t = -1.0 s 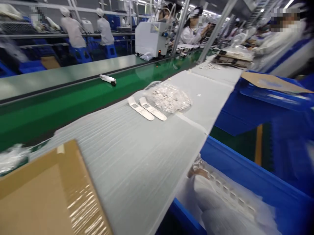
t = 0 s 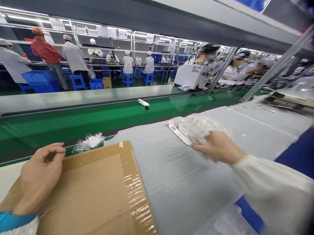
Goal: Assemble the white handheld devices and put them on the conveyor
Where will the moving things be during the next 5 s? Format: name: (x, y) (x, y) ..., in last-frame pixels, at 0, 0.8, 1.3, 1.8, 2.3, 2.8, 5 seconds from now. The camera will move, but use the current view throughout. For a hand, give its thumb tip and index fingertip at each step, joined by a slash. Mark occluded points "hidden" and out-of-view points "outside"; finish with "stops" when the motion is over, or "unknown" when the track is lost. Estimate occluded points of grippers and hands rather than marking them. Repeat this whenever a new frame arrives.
bunch of white plastic covers: hidden (156, 136) (166, 136) (156, 135) (159, 135) (169, 135) (169, 141)
left hand: (64, 150)/(65, 150) (52, 154)/(61, 155) (53, 156)/(61, 155) (54, 154)/(61, 155) (57, 156)/(60, 156) (56, 157)/(60, 156) unknown

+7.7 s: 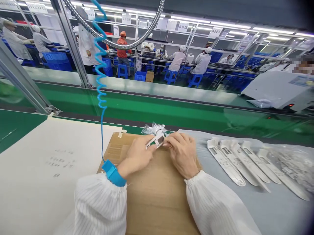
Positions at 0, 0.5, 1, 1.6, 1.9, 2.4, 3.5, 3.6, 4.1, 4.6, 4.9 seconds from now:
white handheld device body with circuit board: (156, 140) (159, 139) (161, 138) (158, 136) (160, 138) (139, 129) (138, 129) (139, 129) (149, 130) (151, 124) (168, 135)
white front cover with display window: (226, 163) (226, 163) (226, 163) (226, 163) (226, 163) (226, 163) (226, 163) (226, 166) (171, 138) (161, 138) (163, 141)
left hand: (156, 145)/(161, 141) (160, 148)/(164, 135) (160, 149)/(165, 135) (153, 151)/(159, 137) (155, 150)/(160, 136) (142, 138)/(142, 127) (141, 136)/(140, 128) (142, 136)/(141, 128) (156, 132)/(151, 129) (147, 129)/(149, 128) (161, 143)/(160, 134)
right hand: (166, 141)/(165, 145) (165, 139)/(163, 143) (168, 140)/(169, 140) (162, 144)/(159, 143) (166, 143)/(164, 146) (174, 131)/(173, 134) (210, 141)/(201, 136) (216, 145)/(210, 142) (183, 124)/(180, 125) (167, 138)/(163, 130) (169, 137)/(164, 129)

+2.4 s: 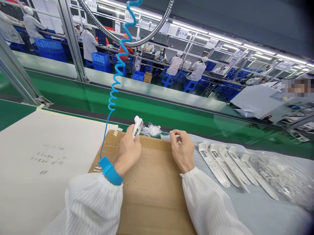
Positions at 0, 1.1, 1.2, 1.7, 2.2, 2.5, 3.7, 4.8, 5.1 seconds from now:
white handheld device body with circuit board: (137, 127) (136, 127) (136, 128) (146, 129) (147, 124) (162, 136) (169, 140) (117, 102) (116, 103)
white front cover with display window: (214, 165) (214, 165) (214, 167) (170, 139) (160, 138) (162, 141) (169, 142) (118, 102) (117, 104)
left hand: (138, 137)/(138, 127) (137, 135)/(136, 127) (138, 135)/(138, 128) (153, 132)/(148, 129) (144, 129)/(145, 127) (156, 143)/(156, 134) (161, 148)/(161, 135) (116, 109)/(115, 105) (131, 119)/(128, 117)
right hand: (170, 132)/(168, 135) (201, 144)/(194, 139) (206, 148)/(202, 145) (179, 125)/(176, 126) (164, 139)/(160, 131) (165, 138)/(161, 130) (177, 132)/(169, 134) (167, 135)/(164, 131) (165, 139)/(165, 132)

